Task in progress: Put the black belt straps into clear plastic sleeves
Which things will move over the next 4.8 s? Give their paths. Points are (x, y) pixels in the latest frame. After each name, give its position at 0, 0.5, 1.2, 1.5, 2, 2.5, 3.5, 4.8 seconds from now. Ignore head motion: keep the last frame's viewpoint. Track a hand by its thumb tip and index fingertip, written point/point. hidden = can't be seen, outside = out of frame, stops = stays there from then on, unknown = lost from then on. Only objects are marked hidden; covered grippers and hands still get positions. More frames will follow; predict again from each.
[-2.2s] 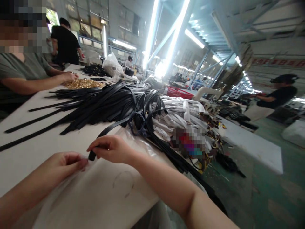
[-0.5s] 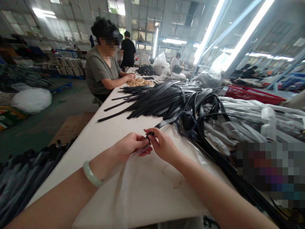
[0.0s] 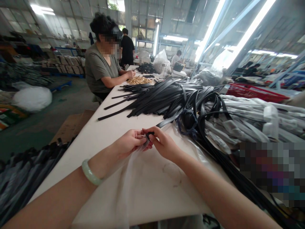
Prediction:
black belt strap: (168, 120) (167, 120) (144, 137) (143, 144) (133, 164) (142, 148) (134, 164) hidden
clear plastic sleeve: (125, 190) (127, 190) (114, 181) (114, 184) (116, 193) (128, 168) (118, 197) hidden
left hand: (152, 139)/(151, 139) (153, 142)/(150, 135) (152, 137)/(149, 129) (152, 140)/(146, 128) (152, 143)/(149, 129) (153, 140)/(147, 126) (152, 143)/(148, 126) unknown
right hand: (149, 137)/(144, 132) (159, 123)/(156, 121) (147, 133)/(141, 128) (161, 119)/(154, 116) (160, 121)/(155, 120) (156, 122)/(153, 113) (154, 130)/(145, 123) unknown

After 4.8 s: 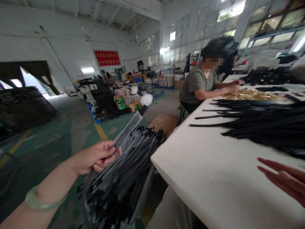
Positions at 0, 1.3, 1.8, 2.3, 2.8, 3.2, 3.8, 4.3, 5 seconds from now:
clear plastic sleeve: hidden outside (229, 178) (214, 156) (200, 136) (214, 175) (207, 177) (212, 175) (209, 179)
left hand: (120, 149)/(121, 153) outside (210, 175)/(224, 174) unknown

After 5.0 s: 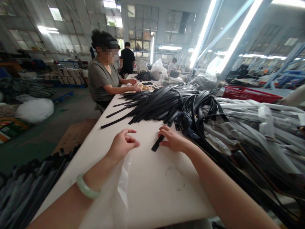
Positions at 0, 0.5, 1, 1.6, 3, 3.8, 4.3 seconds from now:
black belt strap: (168, 127) (169, 126) (171, 125) (170, 125) (166, 131) (150, 153) (141, 164)
left hand: (142, 143)/(137, 133) (142, 145)/(139, 133) (145, 146)/(142, 134) (147, 147)/(142, 136) (148, 157)/(148, 144) stops
right hand: (160, 144)/(159, 138) (154, 134)/(156, 138) (152, 135)/(154, 137) (152, 137)/(153, 139) (149, 146)/(153, 149) (148, 141)/(155, 147) (150, 139)/(156, 145)

